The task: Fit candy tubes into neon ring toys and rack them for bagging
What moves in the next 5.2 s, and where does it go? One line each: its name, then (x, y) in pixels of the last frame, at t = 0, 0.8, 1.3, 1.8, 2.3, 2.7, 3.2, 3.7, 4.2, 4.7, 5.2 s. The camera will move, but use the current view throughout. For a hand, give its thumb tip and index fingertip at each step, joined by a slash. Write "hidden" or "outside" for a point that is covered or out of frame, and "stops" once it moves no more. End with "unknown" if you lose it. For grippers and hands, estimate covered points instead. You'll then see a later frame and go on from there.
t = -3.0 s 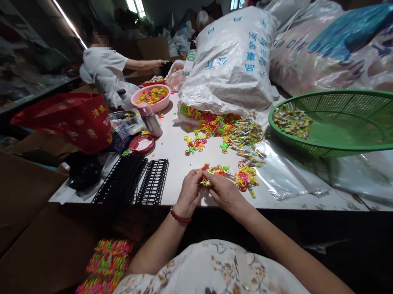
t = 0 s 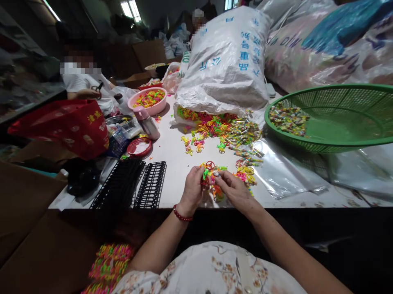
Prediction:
green ring toy with red wheels: (207, 173) (214, 177) (214, 179) (210, 179) hidden hidden hidden hidden hidden hidden hidden
white-tipped candy tube: (217, 175) (223, 181) (224, 181) (218, 186) hidden hidden hidden hidden hidden hidden hidden
yellow ring toy: (187, 145) (187, 145) (187, 145) (187, 145) (187, 145) (186, 140) (185, 139) (187, 144) (193, 185) (201, 219) (185, 276)
printed candy tube: hidden hidden hidden hidden hidden hidden (247, 146) (239, 178) (226, 173) (209, 203) (214, 220)
left hand: (205, 167)/(205, 172) (212, 169)/(211, 176) (215, 169)/(212, 177) (210, 171)/(206, 179) (192, 149)/(190, 153) (187, 150)/(186, 149) (185, 141)/(183, 148) (187, 143)/(185, 146) (195, 173)/(197, 174) (205, 189)/(205, 194) (193, 211)/(196, 213)
right hand: (215, 177)/(212, 175) (219, 180)/(217, 179) (219, 181)/(218, 180) (212, 186)/(210, 189) (240, 152)/(241, 153) (242, 151)/(241, 151) (241, 149)/(241, 151) (233, 177)/(229, 180) (217, 174)/(214, 168) (214, 205)/(204, 192) (216, 210)/(210, 211)

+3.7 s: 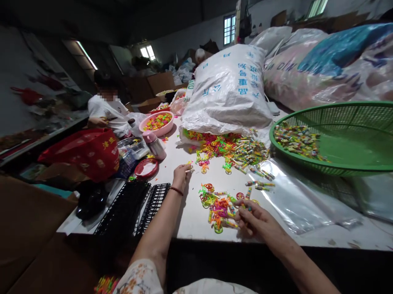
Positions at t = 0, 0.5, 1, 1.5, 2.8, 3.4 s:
yellow ring toy: (190, 167) (193, 215) (202, 249) outside outside (189, 265)
printed candy tube: (246, 207) (230, 201) (213, 237) (218, 261) (213, 271) (209, 251)
left hand: (191, 165)/(189, 167) (198, 200)/(200, 202) (208, 221)/(209, 226) (194, 249)/(198, 249) (199, 249)/(201, 240) (197, 225)/(197, 224)
right hand: (238, 206)/(236, 209) (220, 202)/(218, 194) (219, 240)/(208, 223) (220, 250)/(215, 249) (210, 278)/(209, 267) (206, 253)/(205, 250)

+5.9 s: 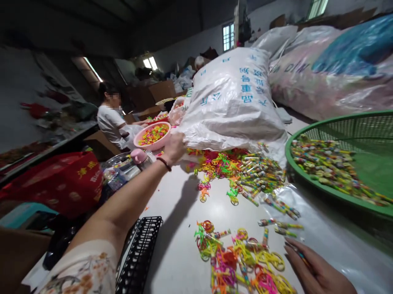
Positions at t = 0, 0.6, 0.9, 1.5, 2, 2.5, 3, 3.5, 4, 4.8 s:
printed candy tube: (302, 257) (303, 254) (292, 251) (227, 280) (227, 271) (217, 283) (208, 288) (212, 277) (210, 284) hidden
orange and pink ring toy: (204, 187) (201, 196) (191, 203) (179, 214) (201, 256) (206, 265) (196, 262) (201, 262) (208, 271) hidden
yellow ring toy with magenta wheels: hidden hidden hidden hidden (183, 227) (183, 227) (183, 227) (183, 227) (183, 227) (191, 207)
left hand: (186, 142)/(185, 140) (204, 193)/(197, 191) (189, 195)/(185, 197) (177, 212)/(175, 212) (203, 272)/(198, 252) (195, 260)/(205, 261) (185, 248)/(192, 246) (193, 257)/(198, 263) (198, 257)/(202, 264) (196, 208)/(187, 210)
right hand: (288, 251)/(286, 241) (294, 250)/(290, 245) (286, 260)/(281, 247) (225, 291)/(220, 270) (227, 282)/(223, 256) outside/(207, 287) outside/(200, 279) (210, 285)/(209, 274) (210, 293)/(209, 281) (251, 211)/(252, 213)

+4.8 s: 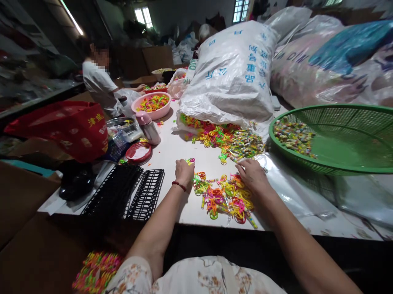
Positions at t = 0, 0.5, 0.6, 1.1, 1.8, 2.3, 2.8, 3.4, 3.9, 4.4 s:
yellow ring toy with magenta wheels: (191, 163) (187, 174) (190, 177) (200, 182) (202, 183) (201, 186) (188, 189) stops
yellow-green candy tube: (241, 167) (221, 165) (209, 174) (207, 182) (211, 184) (210, 194) (198, 196) stops
green ring toy: (223, 158) (223, 158) (223, 158) (223, 158) (223, 158) (223, 158) (223, 158) (224, 165) (220, 167) (206, 153)
left hand: (195, 164)/(188, 164) (188, 162)/(186, 170) (189, 165)/(189, 174) (199, 172)/(202, 177) (200, 173)/(202, 181) (201, 174)/(201, 183) (187, 168)/(188, 174) (222, 164)/(220, 163) (220, 167)/(216, 161) (209, 155)/(205, 153)
right hand: (237, 165)/(237, 168) (218, 165)/(217, 164) (209, 173)/(206, 174) (205, 183)/(204, 184) (208, 185)/(206, 183) (206, 192)/(202, 189) (230, 159)/(230, 159) (235, 157)/(235, 152) (229, 180)/(225, 174) (256, 167)/(255, 165)

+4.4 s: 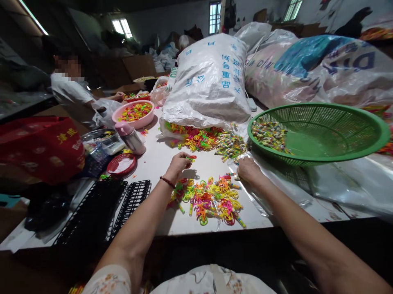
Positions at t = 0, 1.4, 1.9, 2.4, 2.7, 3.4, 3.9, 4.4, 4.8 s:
green ring toy: (190, 158) (193, 193) (197, 192) (197, 201) (199, 201) (206, 192) hidden hidden hidden
printed candy tube: (238, 166) (207, 188) (206, 192) (205, 201) (205, 203) (213, 192) hidden hidden hidden
white-capped candy tube: hidden (220, 192) (215, 190) (213, 201) (211, 204) (224, 192) (229, 191) (231, 200) (225, 203)
magenta-wheeled ring toy: hidden hidden hidden hidden hidden hidden hidden (186, 144) (175, 157)
left hand: (194, 161)/(190, 158) (190, 179)/(190, 185) (192, 182)/(193, 187) (194, 183)/(193, 191) (201, 187)/(197, 195) (205, 179)/(203, 190) (194, 151)/(195, 151) (187, 150)/(188, 148) (176, 154)/(174, 153)
right hand: (240, 167)/(239, 165) (204, 190)/(202, 188) (204, 194)/(202, 192) (202, 202)/(197, 198) (207, 206)/(200, 206) (211, 194)/(209, 192) (233, 195)/(222, 183) (232, 202)/(222, 198) (223, 204)/(216, 206)

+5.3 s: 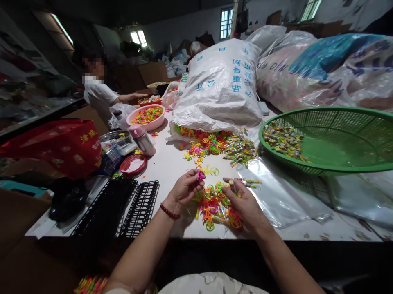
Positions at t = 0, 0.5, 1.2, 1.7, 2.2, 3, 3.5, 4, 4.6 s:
white-capped candy tube: (232, 185) (207, 204) (217, 198) (216, 202) hidden hidden hidden hidden hidden
magenta-wheeled ring toy: (200, 177) (203, 191) (209, 193) (211, 196) hidden hidden hidden hidden hidden
yellow and orange ring toy: (199, 163) (199, 163) (199, 163) (199, 163) (199, 163) (197, 176) (187, 133) hidden hidden
yellow and pink ring toy: hidden (188, 155) (188, 155) (188, 155) (188, 155) (188, 155) (188, 155) (188, 155) (195, 162)
left hand: (201, 176)/(201, 174) (204, 180)/(204, 187) (206, 185)/(207, 191) (208, 186)/(209, 192) (202, 167)/(198, 170) (199, 165)/(196, 171) (179, 142)/(187, 135) unknown
right hand: (223, 188)/(222, 181) (208, 206)/(204, 189) (213, 199)/(211, 202) (214, 205)/(211, 209) (219, 200)/(218, 198) (222, 196)/(220, 193) (224, 198)/(219, 197) (226, 197)/(222, 197) (224, 192)/(223, 193)

